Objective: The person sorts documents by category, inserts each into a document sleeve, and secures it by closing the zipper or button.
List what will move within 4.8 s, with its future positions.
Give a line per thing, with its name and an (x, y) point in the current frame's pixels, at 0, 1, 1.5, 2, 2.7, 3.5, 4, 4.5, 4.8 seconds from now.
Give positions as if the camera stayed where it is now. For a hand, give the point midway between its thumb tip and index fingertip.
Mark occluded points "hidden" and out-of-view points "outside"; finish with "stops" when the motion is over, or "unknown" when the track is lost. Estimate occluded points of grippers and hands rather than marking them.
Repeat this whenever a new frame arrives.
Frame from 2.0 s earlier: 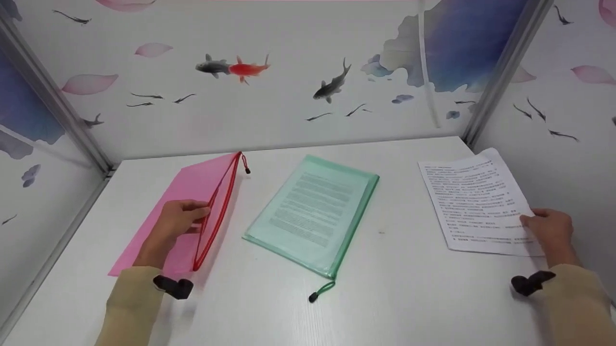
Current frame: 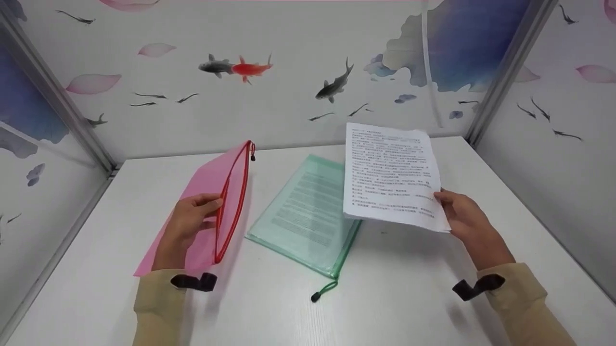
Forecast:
pink zippered document sleeve: (204, 207) (207, 207) (208, 207) (207, 208) (207, 208) (218, 199) stops
white printed paper sheets: (393, 177) (371, 209) (371, 206) (361, 195) (337, 189) (312, 204) (302, 202) (296, 193) (294, 189)
left hand: (230, 198) (234, 200) (236, 200) (236, 200) (236, 198) (249, 191) stops
right hand: (435, 188) (414, 217) (414, 214) (405, 208) (382, 206) (361, 216) (351, 209) (345, 201) (344, 196)

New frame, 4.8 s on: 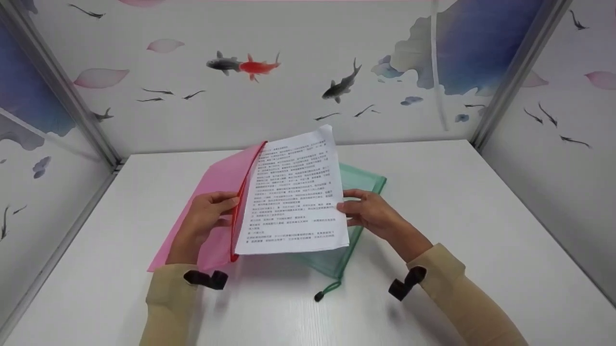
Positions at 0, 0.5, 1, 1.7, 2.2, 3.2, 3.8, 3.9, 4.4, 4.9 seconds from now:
pink zippered document sleeve: (212, 205) (213, 207) (214, 207) (216, 206) (217, 206) (224, 205) stops
white printed paper sheets: (291, 194) (283, 198) (272, 200) (262, 203) (256, 204) (252, 199) (255, 194) (254, 194) (251, 201) (251, 200)
right hand: (340, 200) (331, 199) (310, 202) (289, 206) (273, 207) (257, 205) (253, 208) (252, 208) (268, 201) (281, 178)

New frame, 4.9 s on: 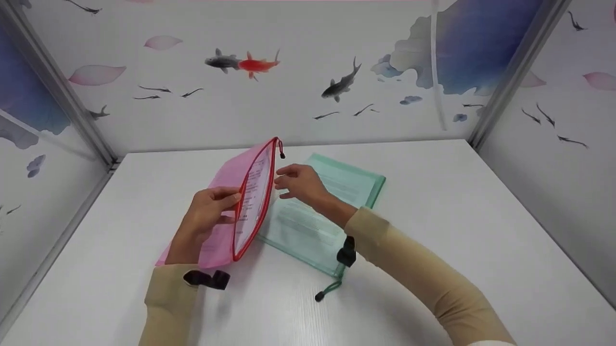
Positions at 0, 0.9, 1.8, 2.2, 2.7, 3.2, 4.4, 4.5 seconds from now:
pink zippered document sleeve: (226, 202) (224, 202) (232, 209) (232, 210) (236, 210) stops
white printed paper sheets: (251, 199) (249, 200) (253, 204) (233, 205) stops
left hand: (248, 193) (246, 194) (259, 209) (263, 216) (282, 209) (287, 170) (292, 176) (292, 178)
right hand: (281, 177) (278, 135) (284, 141) stops

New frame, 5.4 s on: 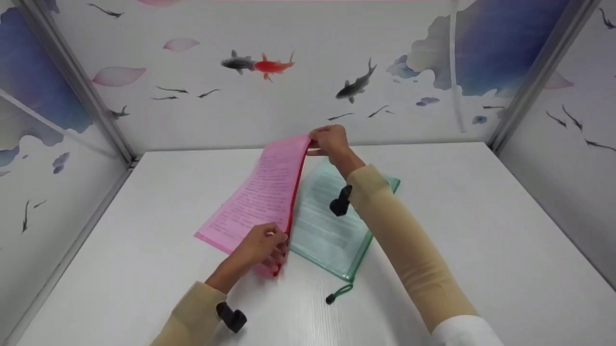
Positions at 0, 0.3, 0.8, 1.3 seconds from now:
pink zippered document sleeve: (262, 204) (266, 202) (272, 198) (279, 196)
white printed paper sheets: (262, 204) (266, 202) (272, 198) (279, 196)
left hand: (291, 239) (288, 260) (276, 280) (266, 298)
right hand: (315, 135) (321, 133) (331, 131) (342, 132)

